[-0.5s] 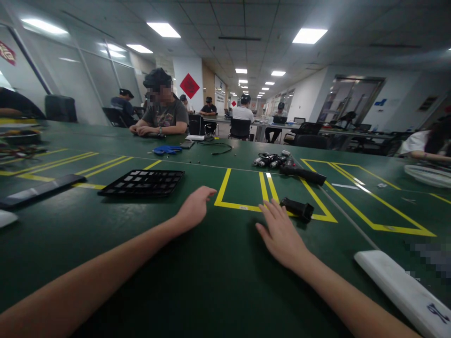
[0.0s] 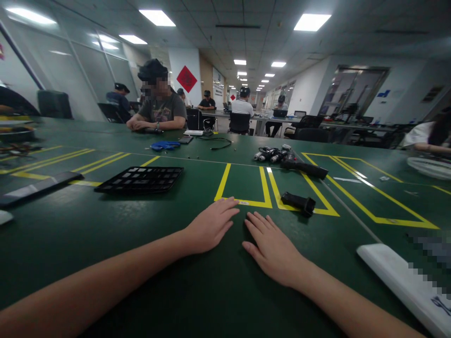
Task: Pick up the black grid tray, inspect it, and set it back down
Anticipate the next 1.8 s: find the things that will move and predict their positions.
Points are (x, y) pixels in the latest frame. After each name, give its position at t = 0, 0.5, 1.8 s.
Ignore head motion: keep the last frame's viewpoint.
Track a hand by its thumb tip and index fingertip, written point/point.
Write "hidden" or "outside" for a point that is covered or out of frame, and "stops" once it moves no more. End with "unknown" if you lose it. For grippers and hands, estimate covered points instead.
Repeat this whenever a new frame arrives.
black grid tray: (142, 180) (142, 180) (152, 174)
left hand: (231, 227)/(242, 216) (235, 228)/(233, 219) (162, 176)/(148, 184)
right hand: (245, 242)/(243, 221) (291, 201)/(296, 190) (291, 203)/(293, 196)

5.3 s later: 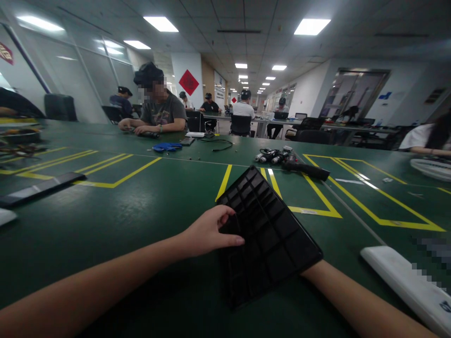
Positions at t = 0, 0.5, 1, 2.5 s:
black grid tray: (262, 235) (253, 225) hidden (156, 183)
left hand: (241, 241)/(236, 218) (229, 217)/(224, 207) unknown

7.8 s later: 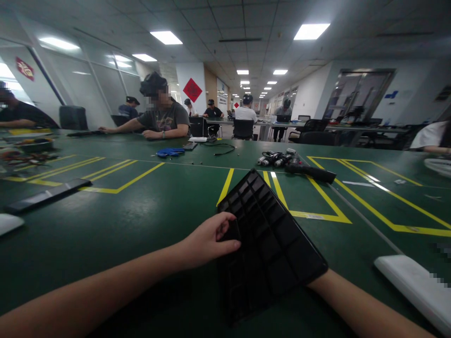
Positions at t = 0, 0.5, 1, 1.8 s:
black grid tray: (264, 244) (193, 179) (172, 182) (135, 188)
small black plastic handle: hidden (288, 202) (302, 204) (324, 210)
left hand: (237, 242)/(236, 224) (188, 187)/(179, 189) unknown

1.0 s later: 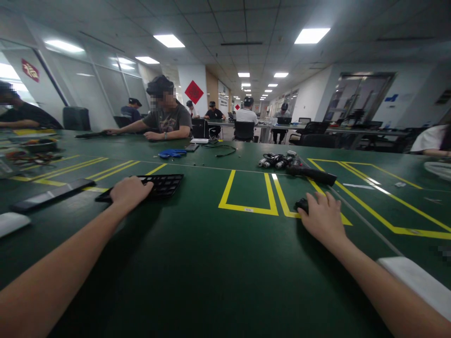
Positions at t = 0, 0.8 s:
black grid tray: (179, 183) (144, 188)
small black plastic handle: (304, 206) (325, 211)
right hand: (300, 208)/(305, 196) (283, 208)/(283, 194)

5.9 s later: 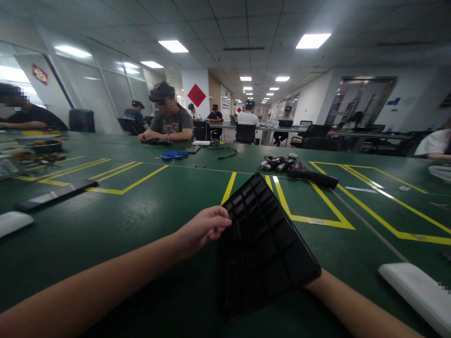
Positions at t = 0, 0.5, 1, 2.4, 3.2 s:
black grid tray: (262, 246) (237, 212) hidden (137, 191) (138, 191)
left hand: (231, 226)/(229, 220) (217, 214)/(214, 206) unknown

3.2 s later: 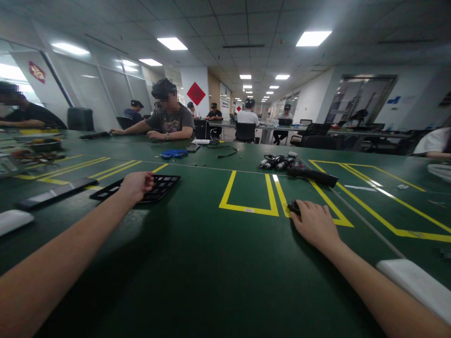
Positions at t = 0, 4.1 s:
black grid tray: (138, 189) (260, 247)
left hand: (156, 175)/(154, 175) (234, 228)/(226, 238)

